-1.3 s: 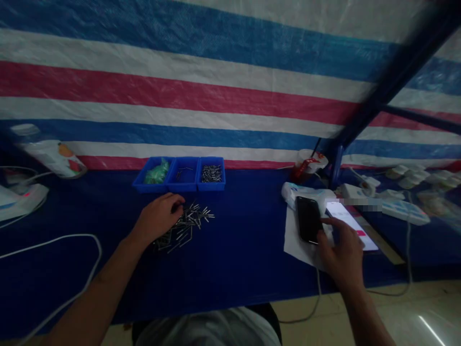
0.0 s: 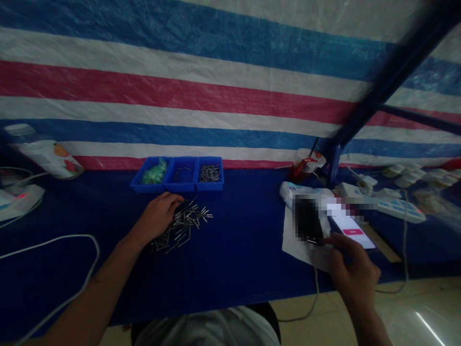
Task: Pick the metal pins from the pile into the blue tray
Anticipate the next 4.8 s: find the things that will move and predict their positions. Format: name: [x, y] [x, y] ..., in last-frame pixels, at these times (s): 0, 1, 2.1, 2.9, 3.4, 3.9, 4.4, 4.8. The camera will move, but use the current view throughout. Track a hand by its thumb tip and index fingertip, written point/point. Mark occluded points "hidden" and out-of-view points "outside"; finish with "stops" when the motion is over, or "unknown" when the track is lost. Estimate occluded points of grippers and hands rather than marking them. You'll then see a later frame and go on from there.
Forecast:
thin metal pin: hidden [185, 195] [189, 197] [194, 198] [212, 193] hidden hidden hidden
left hand: [178, 200]/[184, 202] [178, 195]/[182, 194] [183, 194]/[183, 192] [186, 199]/[187, 195] [172, 189]/[175, 189] [184, 202]/[187, 199] [181, 205]/[189, 201] [180, 207]/[181, 200]
right hand: [333, 247]/[328, 238] [305, 219]/[307, 202] [308, 233]/[307, 225] [198, 189]/[202, 207] [215, 181]/[221, 195] [213, 185]/[210, 188] [203, 198]/[202, 196] [203, 199]/[201, 198]

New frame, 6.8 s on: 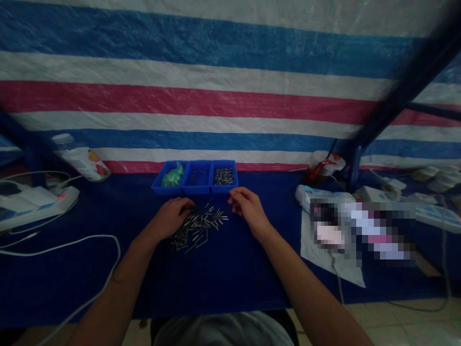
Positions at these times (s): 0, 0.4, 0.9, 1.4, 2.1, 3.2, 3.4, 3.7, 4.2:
thin metal pin: hidden hidden [210, 201] [223, 193] hidden hidden hidden hidden hidden
left hand: [189, 209]/[195, 207] [193, 205]/[198, 201] [208, 204]/[208, 201] [194, 195]/[194, 187] [185, 211]/[192, 209] [193, 208]/[196, 209] [194, 209]/[195, 210] [194, 207]/[195, 210] [194, 204]/[199, 205]
right hand: [231, 190]/[230, 194] [272, 219]/[267, 218] [209, 199]/[218, 212] [227, 188]/[230, 197] [220, 203]/[216, 202] [230, 180]/[234, 191] [227, 180]/[224, 185] [219, 189]/[217, 192] [215, 208]/[202, 206]

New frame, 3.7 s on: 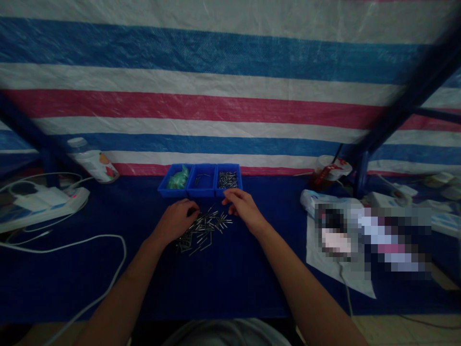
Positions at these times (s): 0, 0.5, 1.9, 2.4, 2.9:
left hand: [198, 210]/[199, 213] [198, 207]/[203, 208] [186, 202]/[187, 205] [186, 199]/[186, 202] [187, 200]/[187, 201]
right hand: [224, 192]/[222, 195] [219, 211]/[206, 209] [185, 247]/[187, 247] [208, 201]/[209, 196] [229, 180]/[230, 189]

